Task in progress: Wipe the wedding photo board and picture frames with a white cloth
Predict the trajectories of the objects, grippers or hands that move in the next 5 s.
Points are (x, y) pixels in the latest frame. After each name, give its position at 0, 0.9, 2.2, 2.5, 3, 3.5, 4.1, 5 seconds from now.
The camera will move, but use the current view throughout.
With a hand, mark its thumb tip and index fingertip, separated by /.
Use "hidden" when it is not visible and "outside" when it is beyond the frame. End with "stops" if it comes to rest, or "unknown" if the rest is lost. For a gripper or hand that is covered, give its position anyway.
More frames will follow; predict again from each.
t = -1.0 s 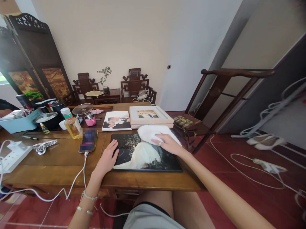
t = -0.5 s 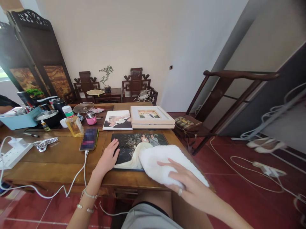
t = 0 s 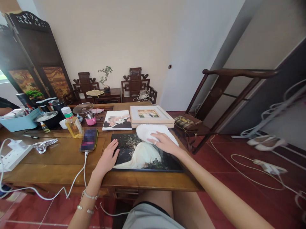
white fluffy cloth: (155, 134) (148, 138) (140, 141) (150, 165) (147, 140) (151, 165) (135, 151) (128, 134)
left hand: (119, 149)/(120, 142) (119, 149)/(120, 142) (119, 149)/(121, 143) (118, 150)/(121, 143) (118, 149)/(120, 142) (118, 148)/(120, 142) (114, 145)/(117, 137) (119, 149)/(122, 143)
right hand: (148, 139)/(150, 143) (141, 145)/(142, 148) (130, 150)/(129, 150) (150, 190)/(143, 191) (136, 145)/(137, 147) (149, 186)/(147, 188) (127, 168)/(127, 167) (118, 133)/(119, 132)

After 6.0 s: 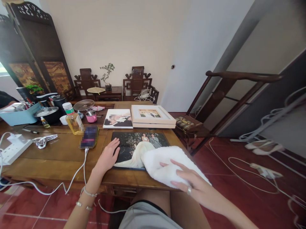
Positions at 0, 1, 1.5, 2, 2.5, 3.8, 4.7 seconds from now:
white fluffy cloth: (172, 166) (172, 166) (155, 133) (168, 170) (156, 133) (153, 157) (143, 159)
right hand: (171, 182)/(177, 186) (173, 186)/(176, 189) (150, 137)/(156, 143) (168, 193)/(170, 196) (149, 134)/(153, 140) (146, 173)/(146, 176) (140, 178)/(136, 179)

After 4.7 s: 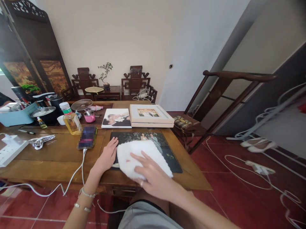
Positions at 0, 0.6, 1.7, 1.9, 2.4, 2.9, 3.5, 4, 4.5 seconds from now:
white fluffy cloth: (142, 159) (159, 145) (130, 133) (126, 132) (163, 135) (170, 162) (163, 140) (164, 158) (156, 137)
right hand: (138, 177)/(135, 179) (147, 149)/(146, 150) (120, 134)/(122, 138) (117, 133)/(119, 138) (158, 137)/(162, 143) (171, 177)/(177, 183) (156, 145)/(162, 152) (160, 168)/(164, 173) (147, 141)/(152, 146)

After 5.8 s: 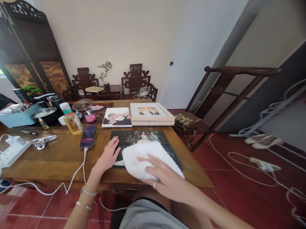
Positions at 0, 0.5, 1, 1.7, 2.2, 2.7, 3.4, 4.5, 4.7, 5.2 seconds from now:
white fluffy cloth: (150, 160) (137, 131) (150, 162) (134, 149) (159, 143) (125, 131) (165, 139) (157, 150) (153, 160) (134, 142)
left hand: (120, 148)/(121, 139) (118, 147)/(121, 140) (118, 147)/(121, 140) (115, 141)/(118, 134) (119, 147)/(122, 140) (120, 147)/(122, 140) (120, 147)/(122, 140) (120, 147)/(122, 140) (120, 148)/(122, 140) (108, 137)/(111, 132)
right hand: (145, 179)/(145, 181) (128, 134)/(131, 138) (146, 181)/(145, 184) (125, 167)/(124, 168) (150, 145)/(157, 153) (118, 130)/(118, 133) (162, 144)/(166, 150) (150, 160)/(155, 167) (148, 177)/(150, 181) (124, 153)/(122, 152)

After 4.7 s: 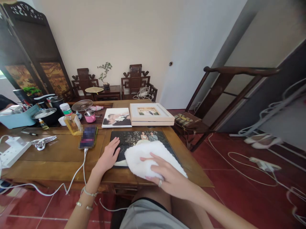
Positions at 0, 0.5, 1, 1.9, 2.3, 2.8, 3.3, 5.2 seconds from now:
white fluffy cloth: (153, 160) (133, 142) (177, 153) (179, 126) (172, 166) (198, 136) (169, 150) (168, 148)
dark wedding photo board with white back and stand: (144, 148) (144, 148) (142, 150) (152, 127) (157, 139) (142, 149) (145, 149) (145, 149)
left hand: (120, 148)/(122, 141) (108, 138)/(111, 132) (115, 145)/(113, 134) (117, 141)/(117, 134) (120, 143)/(119, 141) (114, 139)/(114, 142) (118, 140)/(116, 144) (126, 151)/(113, 139)
right hand: (148, 177)/(150, 181) (124, 153)/(122, 153) (170, 164)/(172, 170) (162, 139)/(162, 141) (182, 134)/(183, 131) (187, 154)/(189, 164) (175, 169)/(163, 167) (175, 162)/(166, 159)

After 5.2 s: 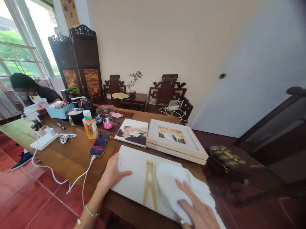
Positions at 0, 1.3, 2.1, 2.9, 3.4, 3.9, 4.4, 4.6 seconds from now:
white fluffy cloth: (184, 191) (180, 178) (179, 170) (178, 173) (161, 192) (151, 176) (150, 156) (145, 164)
left hand: (130, 171)/(121, 153) (126, 167)/(126, 156) (126, 165)/(125, 155) (125, 164)/(127, 156) (125, 163)/(127, 156) stops
right hand: (191, 215)/(178, 205) (174, 193)/(168, 188) (171, 182)/(165, 179) (166, 180)/(162, 181) (154, 214)/(145, 206) (138, 195)/(132, 186) (137, 167)/(133, 160) (131, 180)/(127, 172)

